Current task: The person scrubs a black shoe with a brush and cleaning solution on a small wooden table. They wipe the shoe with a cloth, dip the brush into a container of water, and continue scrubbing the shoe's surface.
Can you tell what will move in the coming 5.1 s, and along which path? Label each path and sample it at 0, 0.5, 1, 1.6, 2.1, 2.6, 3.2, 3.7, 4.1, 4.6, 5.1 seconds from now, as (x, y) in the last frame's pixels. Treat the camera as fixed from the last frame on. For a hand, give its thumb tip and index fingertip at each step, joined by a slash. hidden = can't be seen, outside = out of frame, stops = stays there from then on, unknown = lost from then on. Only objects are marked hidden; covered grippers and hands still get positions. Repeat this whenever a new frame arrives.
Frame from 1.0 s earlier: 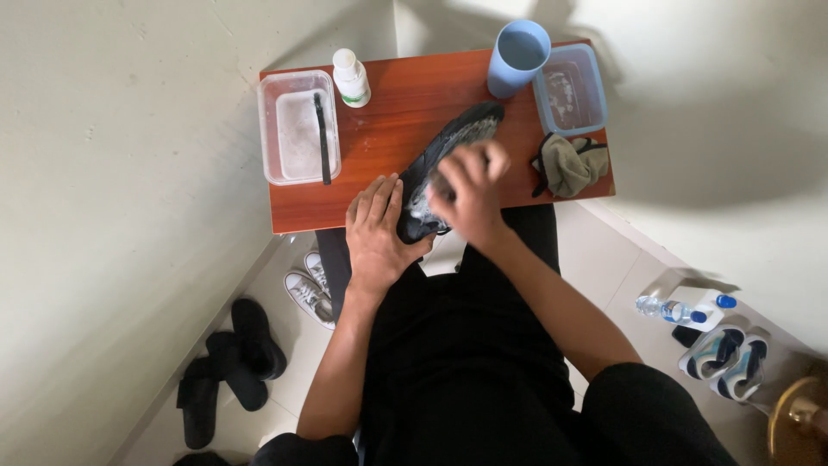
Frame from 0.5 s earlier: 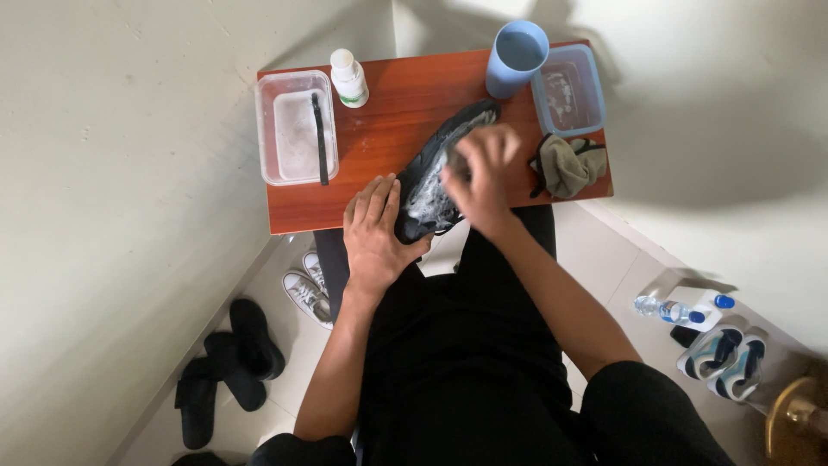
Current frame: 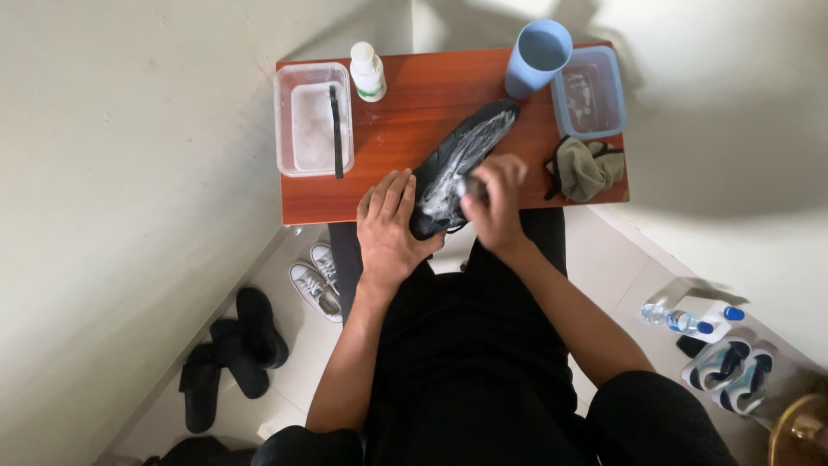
scrubbing brush: (477, 189) (452, 200) (457, 175) (467, 156) (451, 189) (469, 183) (464, 219) (479, 211) (471, 218) (463, 202) (475, 170)
right hand: (458, 193)/(469, 173) (427, 216)/(438, 189) (434, 184)/(444, 160) (443, 164)/(453, 138) (414, 217)/(416, 191) (441, 195)/(453, 168) (443, 239)/(455, 210) (469, 222)/(476, 197) (452, 230)/(464, 203) (443, 217)/(454, 188) (449, 181)/(467, 153)

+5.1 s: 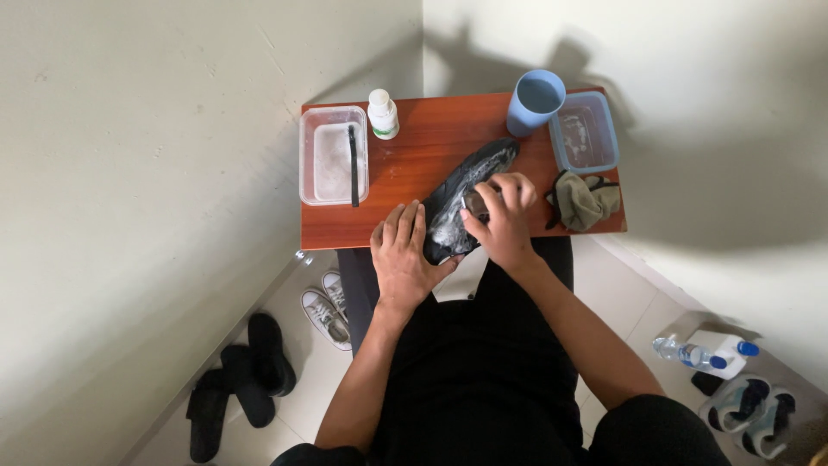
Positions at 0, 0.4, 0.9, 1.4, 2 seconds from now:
scrubbing brush: (480, 202) (494, 185) (513, 174) (519, 185) (349, 253)
left hand: (457, 259)/(425, 203) (457, 259)/(423, 205) (457, 259)/(423, 205) (467, 243)/(431, 204) (357, 277)/(338, 251)
right hand: (457, 211)/(473, 187) (468, 191)/(482, 171) (498, 175)/(513, 163) (567, 174)/(539, 162) (369, 258)/(362, 219)

